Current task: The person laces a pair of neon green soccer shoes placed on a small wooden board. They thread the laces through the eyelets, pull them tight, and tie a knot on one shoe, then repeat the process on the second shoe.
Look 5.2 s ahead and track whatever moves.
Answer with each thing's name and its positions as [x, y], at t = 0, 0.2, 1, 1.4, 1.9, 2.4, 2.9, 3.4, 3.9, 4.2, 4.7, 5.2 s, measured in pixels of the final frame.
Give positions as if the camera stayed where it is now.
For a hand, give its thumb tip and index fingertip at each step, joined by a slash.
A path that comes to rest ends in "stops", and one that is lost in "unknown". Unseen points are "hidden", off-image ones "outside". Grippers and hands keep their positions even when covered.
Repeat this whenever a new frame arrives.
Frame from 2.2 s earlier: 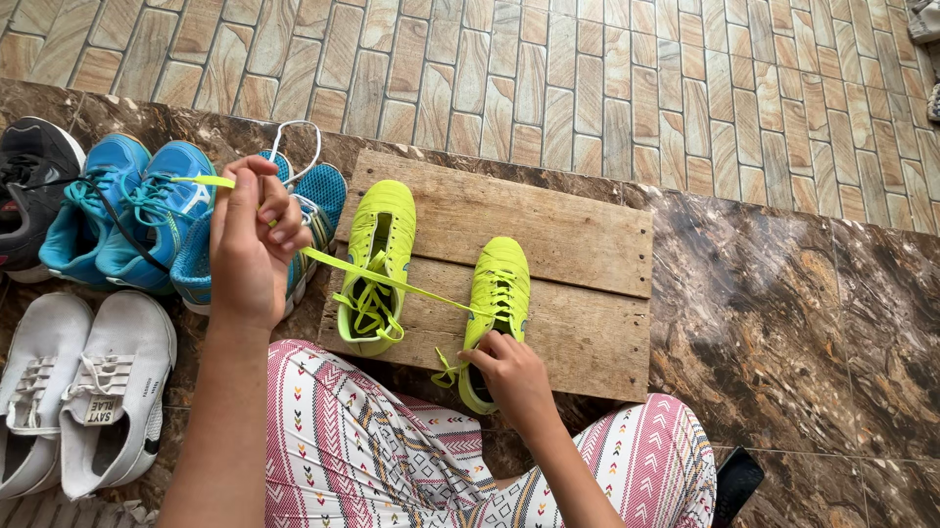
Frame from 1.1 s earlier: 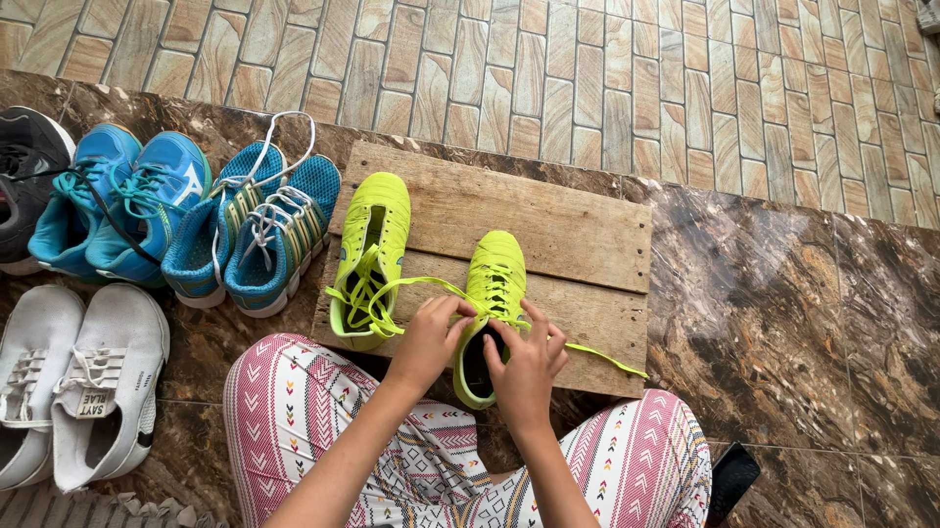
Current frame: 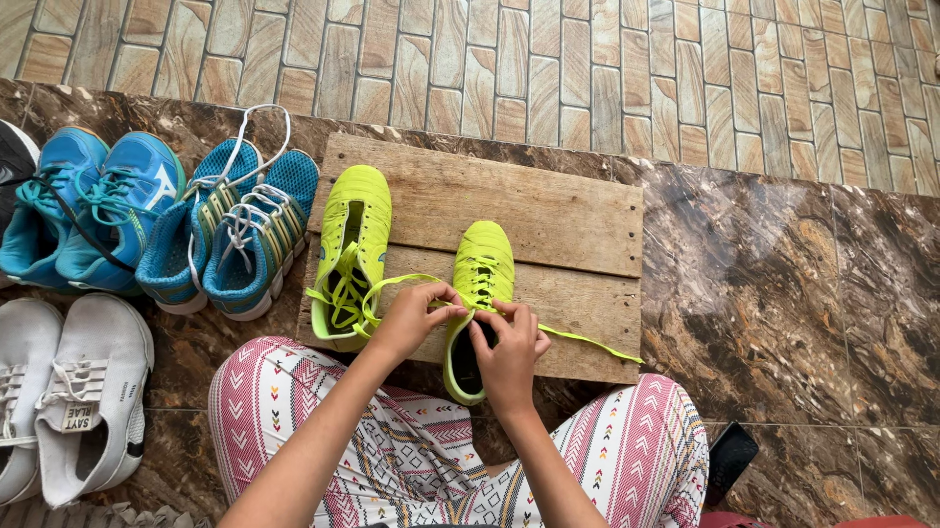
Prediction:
neon green soccer shoe: [479, 301] [477, 299] [475, 304] [480, 317] [476, 337] [485, 314] [484, 302] stops
neon green shoelace: [479, 301] [477, 301] [476, 307] [491, 350] [487, 340] [500, 320] [577, 311] [518, 302] [496, 320] [538, 336] [539, 311] [512, 310]
left hand: [464, 312]/[455, 306] [466, 312]/[455, 306] [464, 344]/[447, 312] [461, 346]/[440, 327] [463, 338]/[459, 321] [482, 348]/[478, 336] [500, 338]/[480, 323] [498, 338]/[482, 324] [502, 337]/[487, 324] [502, 337]/[486, 324] [492, 337]/[489, 326] [494, 334]/[490, 325]
right hand: [469, 327]/[477, 315] [468, 325]/[477, 313] [488, 330]/[491, 332] [613, 477]/[614, 495] [526, 468]/[537, 466] [523, 332]/[521, 320] [765, 358]/[766, 349] [530, 305]/[536, 307] [516, 365]/[518, 326] [610, 360]/[609, 383] [632, 316]/[597, 331] [511, 321]/[514, 316]

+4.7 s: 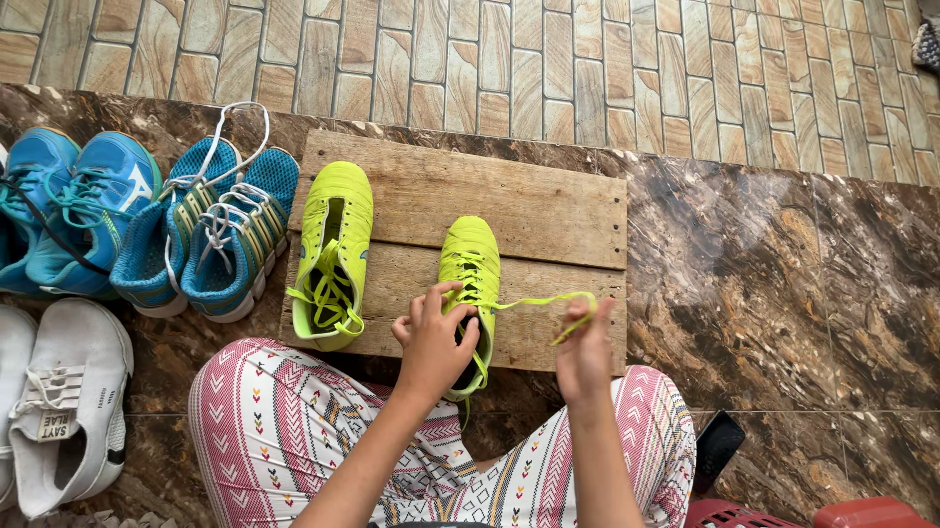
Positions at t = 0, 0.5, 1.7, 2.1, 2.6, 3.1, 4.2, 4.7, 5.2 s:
neon green soccer shoe: [468, 296] [469, 297] [471, 299] [470, 302] [470, 290] [469, 293] [471, 224] [487, 256] [466, 280]
neon green shoelace: [521, 302] [495, 301] [488, 327] [480, 321] [470, 295] [477, 330] [482, 276] stops
left hand: [475, 328]/[472, 318] [477, 325]/[473, 317] [428, 409]/[450, 423] [476, 421]/[485, 438] [449, 329]/[470, 300] [472, 413]/[489, 394] [458, 255]/[432, 215] [466, 286]/[447, 245] [446, 300]/[431, 264]
right hand: [612, 304]/[578, 320] [494, 313]/[498, 307] [488, 321]/[504, 313] [479, 326]/[492, 302] [477, 367]/[465, 346] [518, 376]/[507, 370] [507, 435]/[484, 413] [494, 310]/[501, 306] [475, 323]/[478, 325]

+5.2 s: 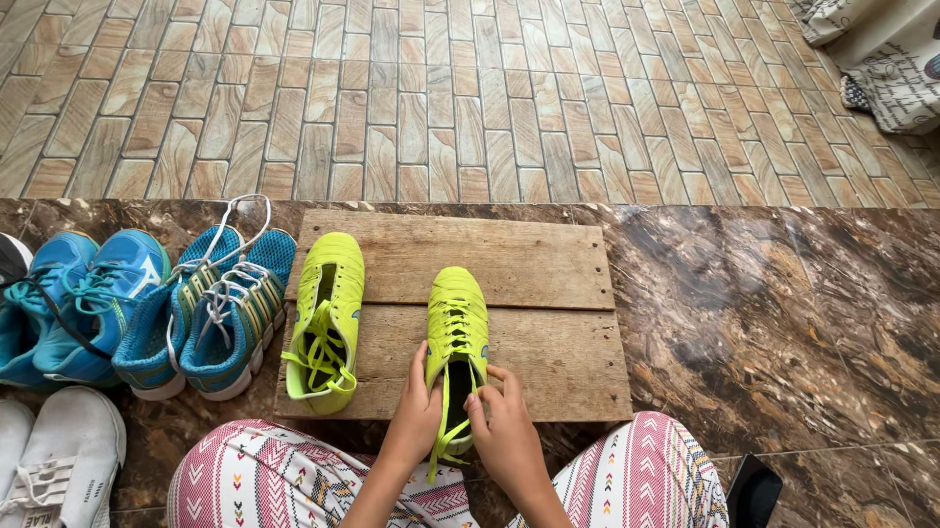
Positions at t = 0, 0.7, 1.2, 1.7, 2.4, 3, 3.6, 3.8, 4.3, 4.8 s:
neon green shoelace: [452, 345] [445, 331] [449, 349] [458, 364] [461, 331] [460, 336] [481, 352] [482, 363] [466, 356] [465, 333]
left hand: [440, 378]/[424, 342] [448, 293]/[457, 307] [369, 352]/[403, 327] [447, 361]/[447, 352] [460, 352]/[455, 361] [463, 346]/[461, 350] [438, 348]/[423, 349] [420, 350]/[411, 346] [445, 367]/[438, 360] [456, 320]/[467, 332]
right hand: [470, 398]/[475, 401] [470, 403]/[452, 388] [481, 413]/[474, 402] [500, 445]/[496, 437] [466, 383]/[464, 346] [474, 368]/[468, 357] [651, 340]/[631, 356] [651, 353]/[620, 362] [497, 375]/[501, 373] [517, 304]/[494, 322]

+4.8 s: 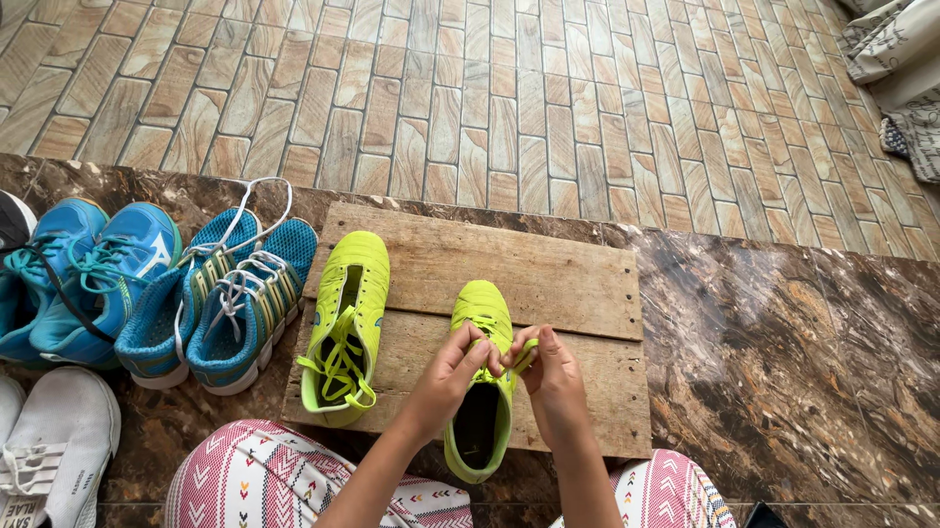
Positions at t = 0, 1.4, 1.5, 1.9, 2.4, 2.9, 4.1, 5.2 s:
neon green soccer shoe: [479, 378] [479, 378] [479, 378] [479, 378] [473, 378] [679, 336] [706, 381] [706, 381]
neon green soccer shoe: [345, 327] [345, 327] [345, 327] [345, 327] [345, 327] [345, 327] [337, 332] [498, 390]
neon green shoelace: [493, 356] [489, 355] [491, 356] [479, 359] [723, 366] stops
neon green shoelace: [339, 367] [339, 367] [339, 367] [339, 367] [339, 367] [339, 367] [339, 367] [512, 443]
left hand: [486, 342]/[494, 355] [489, 341]/[481, 346] [488, 335]/[484, 344] [428, 331]/[433, 343] [446, 397]/[424, 366] [628, 419]/[595, 356] [324, 354]/[294, 316] [516, 398]/[500, 356]
right hand: [549, 330]/[523, 347] [495, 360]/[509, 351] [489, 375]/[499, 356] [534, 374]/[537, 378] [480, 425]/[490, 407] [680, 399]/[683, 381] [439, 366]/[437, 340] [511, 379]/[512, 373]

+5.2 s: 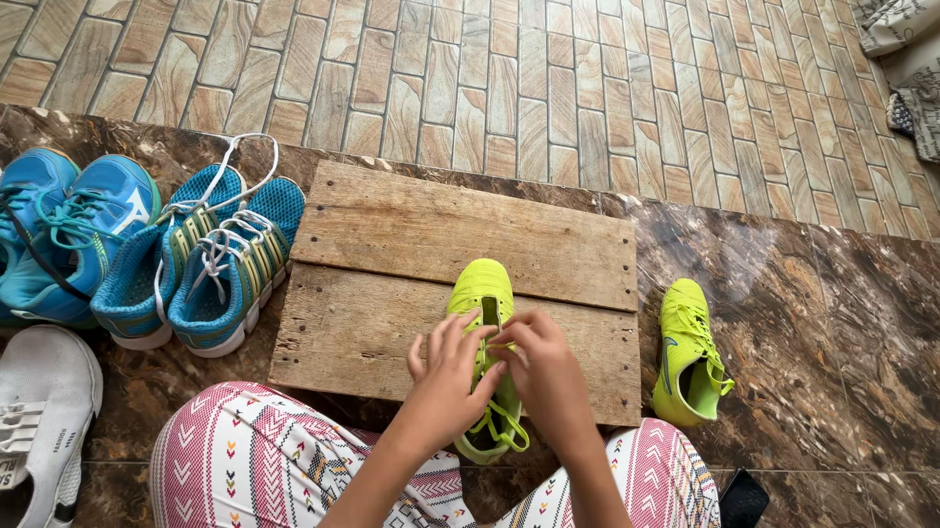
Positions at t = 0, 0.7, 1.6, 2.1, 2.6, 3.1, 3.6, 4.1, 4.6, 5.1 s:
neon green soccer shoe: [485, 359] [486, 359] [486, 359] [486, 359] [485, 360] [477, 363] [487, 337] [475, 338] [469, 338] [478, 359]
neon green shoelace: [496, 411] [404, 160] [633, 235] [543, 228] [544, 232] [544, 233] [548, 235] [549, 252] [549, 251] [544, 237]
left hand: [503, 367]/[488, 326] [212, 119]/[250, 162] [341, 214]/[340, 247] [430, 260]/[433, 256] [459, 302]/[460, 283] [463, 300]/[453, 300] [472, 307]/[453, 305] [481, 314]/[450, 311] [473, 314]/[444, 310] [454, 305]/[456, 305]
right hand: [498, 349]/[500, 343] [812, 233]/[816, 232] [825, 256]/[798, 257] [522, 279]/[523, 277] [494, 332]/[489, 312] [495, 332]/[488, 313] [512, 309]/[516, 292] [495, 391]/[477, 392] [494, 389]/[471, 400] [550, 356]/[539, 356]

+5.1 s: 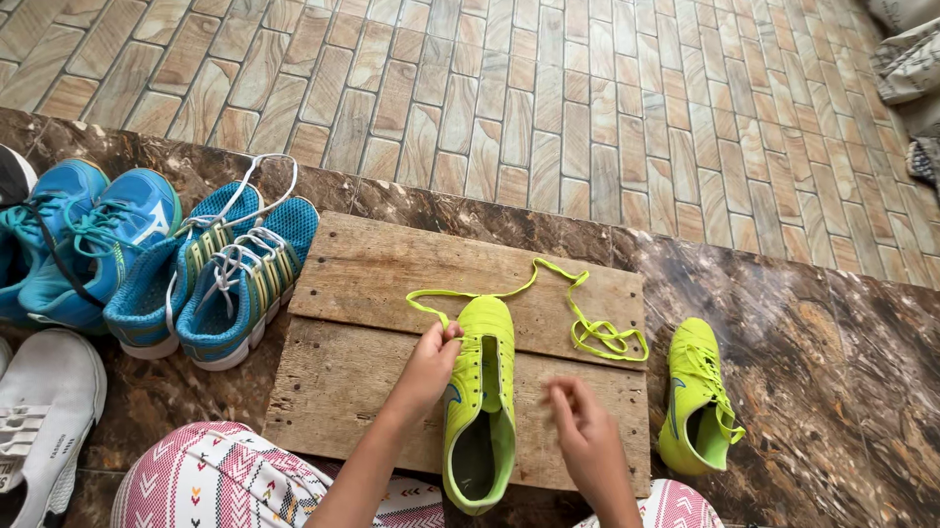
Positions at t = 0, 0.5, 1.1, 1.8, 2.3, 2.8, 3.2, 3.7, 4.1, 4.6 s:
neon green shoelace: [552, 282] [543, 278] [545, 273] [548, 278] [550, 276] [552, 281] [558, 280] [553, 283] [556, 282] [520, 294]
left hand: [457, 342]/[459, 342] [472, 338]/[457, 340] [471, 337]/[459, 336] [474, 349]/[466, 339] [471, 343]/[473, 327] [472, 342]/[463, 329] [481, 358]/[461, 322] [501, 380]/[489, 343] [494, 370]/[472, 331] [495, 368]/[472, 334]
right hand: [556, 401]/[545, 399] [480, 355]/[490, 344] [483, 352]/[487, 341] [484, 354]/[490, 343] [485, 354]/[495, 342] [486, 353]/[494, 346] [488, 353]/[494, 346] [505, 383]/[509, 381] [520, 431]/[522, 434] outside

